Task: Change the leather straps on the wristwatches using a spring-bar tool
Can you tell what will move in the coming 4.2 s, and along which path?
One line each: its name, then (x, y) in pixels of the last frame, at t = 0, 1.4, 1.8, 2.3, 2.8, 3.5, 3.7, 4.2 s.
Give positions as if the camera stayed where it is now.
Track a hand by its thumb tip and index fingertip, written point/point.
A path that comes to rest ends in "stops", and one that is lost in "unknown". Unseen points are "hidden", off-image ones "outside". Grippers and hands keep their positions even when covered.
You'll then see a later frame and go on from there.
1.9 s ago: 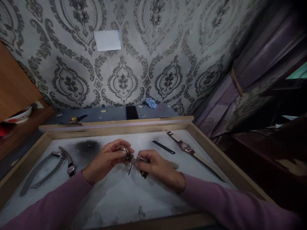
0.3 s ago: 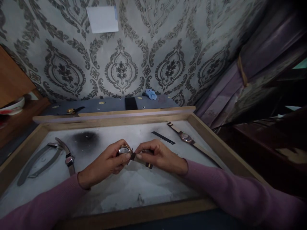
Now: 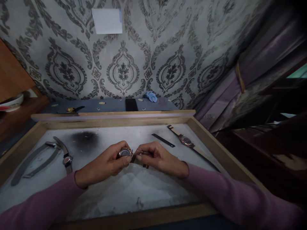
short leather strap with buckle: (138, 160) (131, 160) (131, 160) (130, 160) (131, 160) stops
thin metal spring-bar tool: (143, 153) (134, 154) (134, 154) (133, 155) hidden hidden hidden hidden
left hand: (135, 157)/(129, 159) (126, 161)/(124, 156) (124, 162)/(125, 157) (125, 161)/(125, 156) (127, 162)/(125, 157) (128, 160)/(126, 157) (128, 162)/(127, 159) (129, 163)/(127, 161)
right hand: (135, 157)/(135, 163) (135, 153)/(134, 162) (134, 154)/(134, 164) (134, 154)/(134, 165) (135, 155)/(136, 165) (135, 155)/(130, 160) (135, 157)/(129, 161) (136, 158)/(144, 168)

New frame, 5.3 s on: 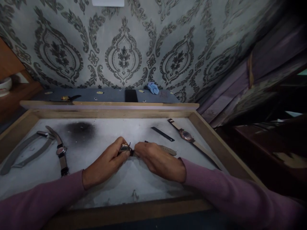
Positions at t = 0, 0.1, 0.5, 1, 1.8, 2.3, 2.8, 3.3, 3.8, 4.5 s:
round metal watch case: (125, 148) (125, 148) (125, 147) (123, 150) (136, 134) (138, 133) stops
short leather strap with buckle: (133, 153) (134, 153) (136, 151) (141, 158) (149, 159) (152, 160) (145, 172) (131, 171) (131, 165) (122, 144)
long leather strap: (166, 149) (166, 149) (166, 149) (166, 149) (166, 149) (165, 150) (164, 150) (158, 148) (158, 147) (161, 148)
left hand: (131, 150)/(126, 154) (131, 150)/(126, 154) (132, 151)/(127, 155) (127, 155)/(126, 158) (139, 135)/(140, 135) (143, 165)/(143, 164) (131, 162)/(140, 170) (116, 150)/(128, 151) (130, 183)/(137, 183) (115, 147)/(116, 151)
right hand: (142, 155)/(141, 160) (141, 154)/(142, 160) (142, 151)/(145, 158) (145, 154)/(148, 163) (164, 132)/(164, 143) (161, 145)/(157, 142) (160, 150)/(164, 157) (161, 148)/(159, 143) (161, 149)/(161, 148) (161, 152)/(166, 154)

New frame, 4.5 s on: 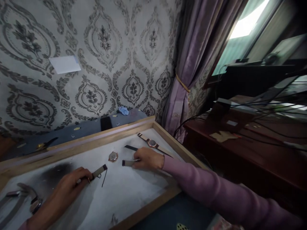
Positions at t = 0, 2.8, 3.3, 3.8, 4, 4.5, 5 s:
short leather strap with buckle: (98, 172) (99, 170) (99, 170) (99, 170) (99, 170) (97, 166) (102, 162)
long leather strap: (131, 164) (137, 163) (137, 163) (137, 163) (137, 163) (132, 162) (133, 164)
flat black blade: (131, 148) (131, 146) (104, 146) (98, 150) stops
thin metal spring-bar tool: (137, 160) (141, 143) (111, 139) (104, 145) (105, 141) (134, 152) (140, 159)
left hand: (90, 178)/(92, 181) (114, 222)/(111, 220) (97, 225)/(110, 222) unknown
right hand: (134, 167)/(139, 166) (137, 144)/(140, 149) (109, 143)/(110, 143) (102, 148)/(102, 146) (106, 143)/(105, 144) (132, 154)/(136, 160) (137, 164)/(141, 166)

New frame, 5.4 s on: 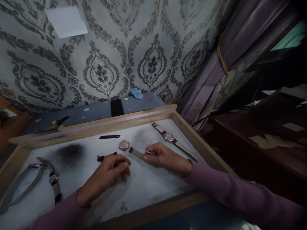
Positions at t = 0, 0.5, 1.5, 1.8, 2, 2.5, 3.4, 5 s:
long leather strap: (141, 156) (128, 162) (119, 170) (119, 170) (119, 169) (120, 168) (131, 168) (140, 145)
thin metal spring-bar tool: (150, 153) (136, 159) (133, 152) (133, 152) (133, 152) (133, 152) (135, 157) hidden
left hand: (131, 163)/(131, 167) (126, 148)/(129, 154) (127, 156)/(129, 166) (127, 157)/(128, 167) (127, 156)/(127, 167) (127, 156)/(128, 165) (132, 154)/(129, 154) unknown
right hand: (140, 159)/(152, 161) (125, 163)/(134, 168) (126, 156)/(128, 160) (126, 156)/(128, 161) (125, 157)/(128, 161) (125, 156)/(128, 160) (125, 160)/(128, 160) (141, 146)/(143, 146)

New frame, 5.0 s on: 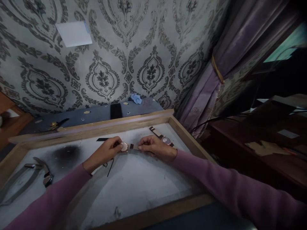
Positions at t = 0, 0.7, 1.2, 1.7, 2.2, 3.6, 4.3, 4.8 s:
long leather strap: (137, 148) (135, 151) (133, 151) (133, 151) (132, 154) (132, 158) (131, 158) (131, 156)
thin metal spring-bar tool: hidden (140, 148) (138, 148) (137, 148) (137, 150) stops
right hand: (137, 148)/(139, 148) (135, 152)/(138, 151) (134, 152)/(129, 148) (134, 152)/(128, 148) (133, 156)/(127, 150) (133, 159)/(129, 158) (132, 159)/(129, 157) (133, 157)/(125, 153)

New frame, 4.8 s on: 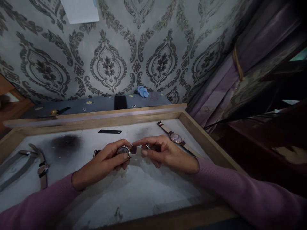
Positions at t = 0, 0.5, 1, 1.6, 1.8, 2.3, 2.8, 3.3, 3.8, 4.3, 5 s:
left hand: (131, 154)/(134, 154) (130, 157)/(133, 154) (130, 156)/(133, 154) (129, 154)/(132, 147) (128, 153)/(128, 141) (128, 152)/(128, 140) (128, 152)/(129, 141) (129, 153)/(129, 142) (133, 153)/(131, 153) (133, 149)/(127, 156) (131, 150)/(124, 156)
right hand: (140, 152)/(131, 147) (140, 152)/(131, 147) (140, 152)/(132, 146) (140, 151)/(131, 146) (140, 150)/(131, 144) (141, 150)/(131, 144) (141, 150)/(131, 145) (143, 151)/(130, 146) (142, 152)/(129, 147) (140, 152)/(131, 138) (136, 153)/(130, 137)

